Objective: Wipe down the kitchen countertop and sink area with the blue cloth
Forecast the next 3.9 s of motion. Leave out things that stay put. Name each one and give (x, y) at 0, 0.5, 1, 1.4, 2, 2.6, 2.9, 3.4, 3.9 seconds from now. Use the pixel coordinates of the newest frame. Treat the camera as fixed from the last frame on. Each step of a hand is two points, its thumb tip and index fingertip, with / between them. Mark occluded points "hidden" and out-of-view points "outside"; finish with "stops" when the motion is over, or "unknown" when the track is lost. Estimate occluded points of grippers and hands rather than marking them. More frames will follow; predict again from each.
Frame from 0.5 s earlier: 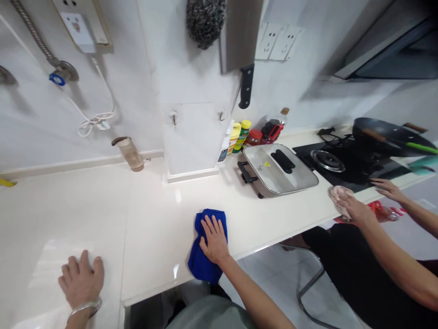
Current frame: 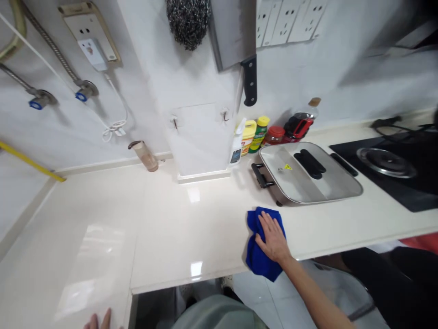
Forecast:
blue cloth: (265, 243) (275, 237) (286, 243) (271, 263) (186, 278) (147, 299) (137, 293) (107, 300) (106, 304)
right hand: (258, 233)/(258, 215) (266, 226)/(265, 208) (279, 247)/(279, 227) (264, 263)/(268, 245) (182, 294)/(172, 276) (140, 301)/(115, 303) (126, 297)/(104, 297) (89, 311)/(69, 310) (89, 317)/(79, 306)

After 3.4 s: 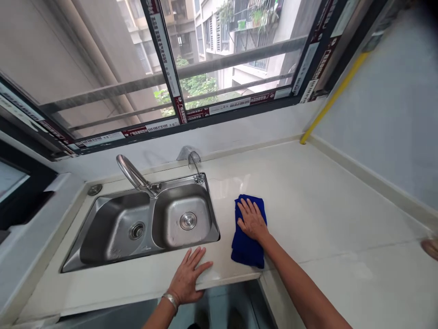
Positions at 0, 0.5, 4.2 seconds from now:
blue cloth: (249, 231) (247, 232) (223, 197)
left hand: (195, 290)/(211, 263) (198, 292)/(206, 265) (139, 274)/(142, 270)
right hand: (240, 219)/(238, 204) (239, 222)/(241, 209) (218, 196)/(211, 187)

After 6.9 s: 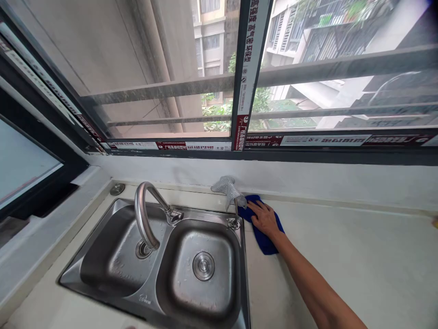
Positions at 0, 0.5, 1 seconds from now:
blue cloth: (261, 224) (267, 230) (273, 236)

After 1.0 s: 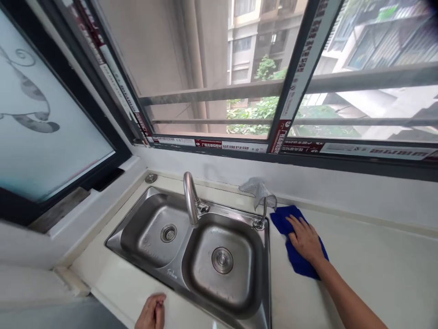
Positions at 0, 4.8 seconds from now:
blue cloth: (300, 240) (109, 280)
left hand: (160, 304)/(164, 299) (127, 273)/(117, 261)

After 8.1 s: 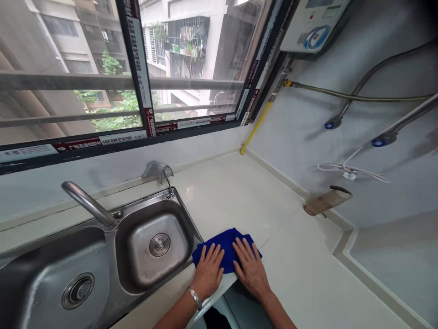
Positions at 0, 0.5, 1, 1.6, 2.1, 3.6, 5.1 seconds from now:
blue cloth: (226, 252) (223, 233) (233, 199) (265, 228) (259, 256) (208, 182) (247, 226)
left hand: (220, 272)/(225, 253) (218, 250)/(220, 233) (230, 210)/(229, 198) (260, 237)/(261, 221) (252, 270)/(254, 250) (203, 187)/(203, 178) (248, 238)/(250, 224)
right hand: (236, 262)/(232, 245) (227, 241)/(219, 226) (234, 204)/(231, 194) (265, 232)/(263, 221) (257, 265)/(257, 248) (210, 184)/(206, 177) unknown

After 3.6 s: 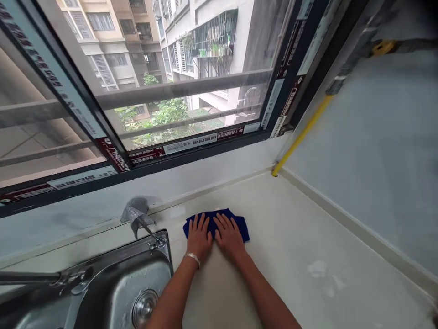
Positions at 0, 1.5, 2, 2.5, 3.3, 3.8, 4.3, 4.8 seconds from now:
blue cloth: (216, 227) outside (259, 328) (238, 316) (260, 213) (318, 242) outside outside
left hand: (208, 234)/(209, 219) outside unknown

